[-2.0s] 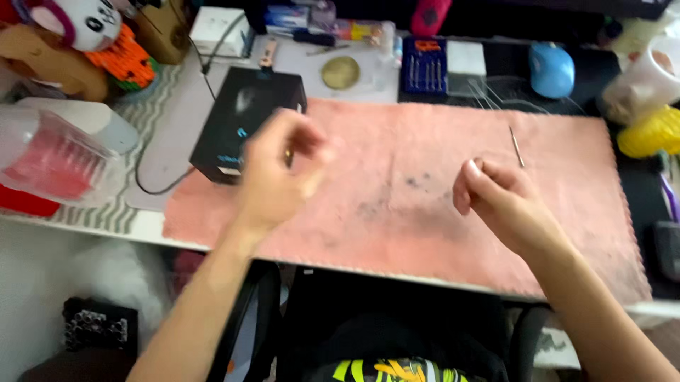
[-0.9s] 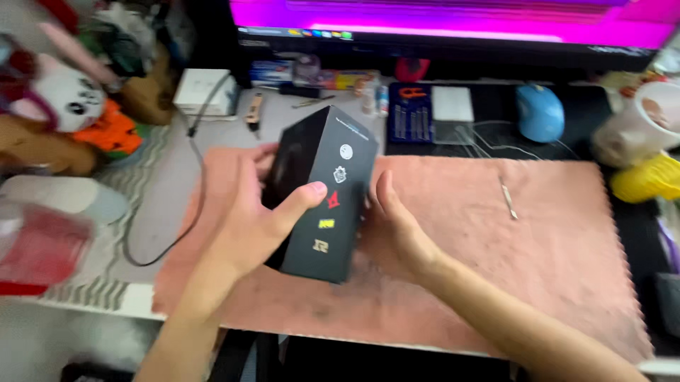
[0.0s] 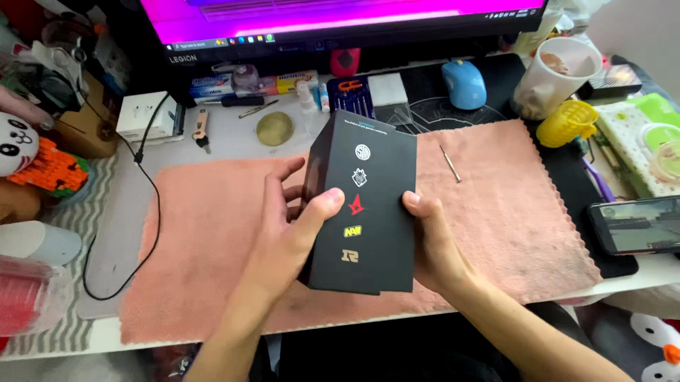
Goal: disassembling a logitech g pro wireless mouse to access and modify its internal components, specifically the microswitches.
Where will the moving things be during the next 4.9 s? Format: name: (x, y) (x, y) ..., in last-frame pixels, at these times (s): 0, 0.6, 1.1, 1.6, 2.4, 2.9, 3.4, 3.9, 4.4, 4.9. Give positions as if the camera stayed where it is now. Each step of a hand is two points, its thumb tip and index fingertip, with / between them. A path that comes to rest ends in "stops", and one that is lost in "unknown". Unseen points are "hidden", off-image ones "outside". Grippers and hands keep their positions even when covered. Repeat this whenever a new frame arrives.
black Logitech box lid: (359, 202) (397, 203) (288, 172) (262, 196) (275, 187) (254, 204) (232, 221) stops
black box tray with mouse: (361, 289) (412, 208) (413, 204) (402, 201) (404, 236) stops
folded white delivery papers: hidden hidden (357, 192) (325, 201) (382, 179) (413, 188) (375, 183) (365, 182) (355, 175) (359, 192)
left hand: (335, 194)/(308, 160) (376, 194)/(334, 142) (258, 175)/(288, 171) (232, 197)/(260, 197) (267, 187)/(283, 178) (288, 201)/(235, 178) (363, 223)/(361, 217) (384, 239)/(364, 213) (322, 210)/(301, 179) (339, 218)/(322, 184)
right hand: (409, 192)/(367, 185) (451, 211)/(394, 203) (449, 197)/(414, 204) (434, 178)/(421, 160) (416, 196)/(428, 135) (444, 199)/(437, 162) (443, 194)/(421, 178) (409, 220)/(390, 198) (400, 227)/(379, 206) (376, 273)/(386, 209)

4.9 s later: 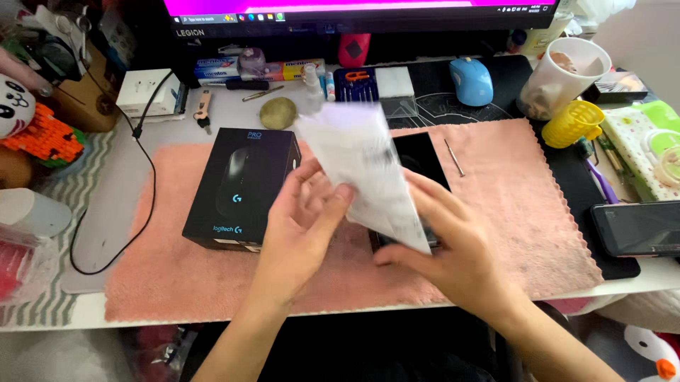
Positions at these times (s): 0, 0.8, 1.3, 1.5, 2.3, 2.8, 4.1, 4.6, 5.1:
black Logitech box lid: (240, 187) (240, 187) (240, 187) (240, 187) (200, 153) (260, 202) (262, 216) (199, 203) (202, 208)
folded white delivery papers: (364, 173) (360, 153) (357, 152) (346, 154) (415, 160) (334, 190) (254, 215) (203, 211) (207, 214)
left hand: (344, 194)/(327, 162) (303, 181)/(295, 167) (294, 177)/(293, 161) (307, 189)/(306, 169) (211, 178)/(173, 149) (210, 210)/(241, 194) (221, 227)/(228, 194) (152, 198)/(186, 192) (133, 187)/(129, 172)
right hand: (378, 252)/(392, 187) (436, 192)/(426, 181) (427, 198)/(423, 191) (430, 196)/(425, 176) (446, 190)/(436, 177) (377, 231)/(363, 182) (258, 287)/(274, 266) (390, 187)/(365, 182) (422, 217)/(430, 212)

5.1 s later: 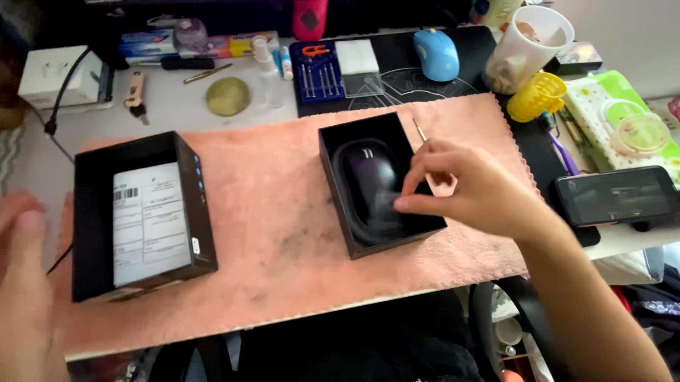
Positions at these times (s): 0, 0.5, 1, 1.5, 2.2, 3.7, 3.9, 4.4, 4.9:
small clear zip bag: (387, 210) (390, 143) (405, 130) (427, 162) (427, 135) (382, 83) (375, 94) (372, 97) (369, 79)
left hand: (41, 201)/(34, 182) (369, 175)/(368, 158) (398, 108)/(395, 100) (380, 110)/(389, 97) (358, 137)/(352, 105) (335, 136)/(345, 120) (334, 136)/(344, 121) (334, 137)/(343, 121) (351, 88)/(359, 91)
right hand: (398, 207)/(406, 201) (411, 164)/(419, 134) (445, 134)/(432, 110) (448, 134)/(446, 153) (464, 111)/(450, 120) (399, 61)/(406, 64) (381, 80)/(383, 84) (381, 75)/(381, 80) (378, 59)/(381, 69)

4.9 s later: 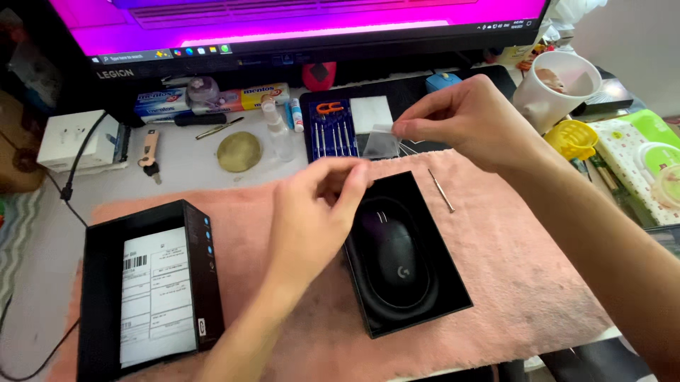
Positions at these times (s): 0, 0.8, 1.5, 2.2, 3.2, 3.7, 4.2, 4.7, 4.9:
small clear zip bag: (381, 143) (401, 151) (427, 121) (384, 109) (365, 138) (366, 141) (373, 142) stops
left hand: (362, 167)/(371, 166) (402, 160)/(400, 170) (442, 146)/(424, 91) (391, 123)/(387, 89) (378, 147)/(380, 125) (378, 151)/(380, 132) (379, 154)/(384, 140) (367, 151)/(387, 139) (366, 149)/(390, 137)
right hand: (390, 128)/(394, 135) (412, 155)/(409, 159) (443, 110)/(455, 118) (397, 110)/(404, 103) (383, 133)/(389, 137) (405, 131)/(402, 134) (407, 137)/(402, 138) stops

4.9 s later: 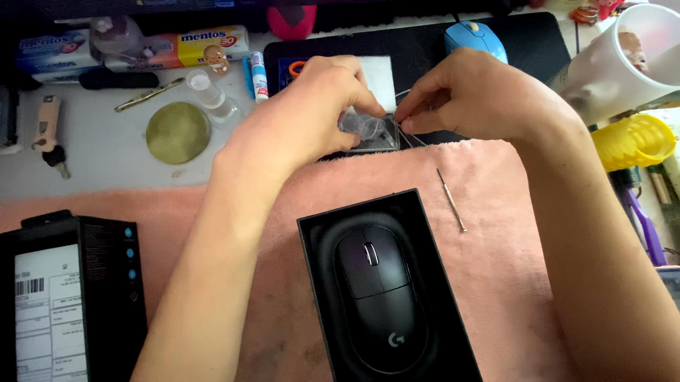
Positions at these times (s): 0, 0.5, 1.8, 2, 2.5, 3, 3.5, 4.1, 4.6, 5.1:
small clear zip bag: (363, 126) (368, 125) (334, 98) (338, 98) (320, 132) (320, 132) (327, 139) (321, 138) (256, 166) hidden
left hand: (349, 138)/(385, 122) (344, 140)/(373, 128) (347, 111)/(336, 105) (325, 109)/(346, 72) (308, 140)/(319, 127) (296, 131)/(331, 114) (313, 143)/(341, 125) (327, 148)/(331, 134) (271, 165)/(251, 160) (268, 183)/(316, 149)
right hand: (408, 128)/(398, 125) (400, 130)/(389, 121) (391, 113)/(391, 104) (400, 128)/(397, 126) (388, 133)/(385, 133) (390, 132)/(378, 134) (375, 144)/(374, 149) (390, 131)/(384, 134) (380, 102)/(376, 99) (337, 121)/(341, 116)

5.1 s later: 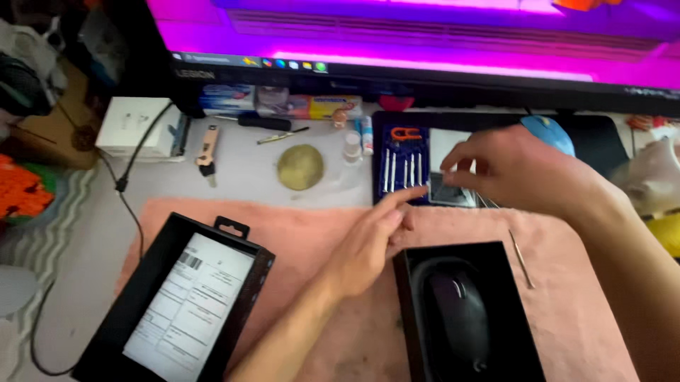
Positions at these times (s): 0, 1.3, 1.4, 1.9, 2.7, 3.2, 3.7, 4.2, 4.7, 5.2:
small clear zip bag: hidden hidden (409, 227) (408, 225) (410, 219) (406, 219) (405, 217) (419, 212) (427, 228) (439, 237)
metal tweezers: (283, 135) hidden hidden (470, 189) (464, 191) (463, 190) (465, 189) (501, 175) (519, 229) (471, 232)
left hand: (392, 214)/(424, 193) (407, 210)/(411, 207) (416, 211)/(423, 210) (404, 193)/(424, 205) (406, 195)/(419, 198) (409, 204)/(416, 200) (403, 201)/(418, 201) (416, 209)/(425, 187) (443, 237)/(432, 199) (455, 251)/(432, 199)
right hand: (447, 175)/(443, 171) (320, 219)/(326, 215) (450, 208)/(439, 196) (481, 183)/(475, 186) (502, 179)/(474, 188) (499, 180)/(470, 185) (493, 176)/(471, 183) (503, 184)/(495, 177) (519, 230)/(507, 232) (484, 231)/(471, 227)

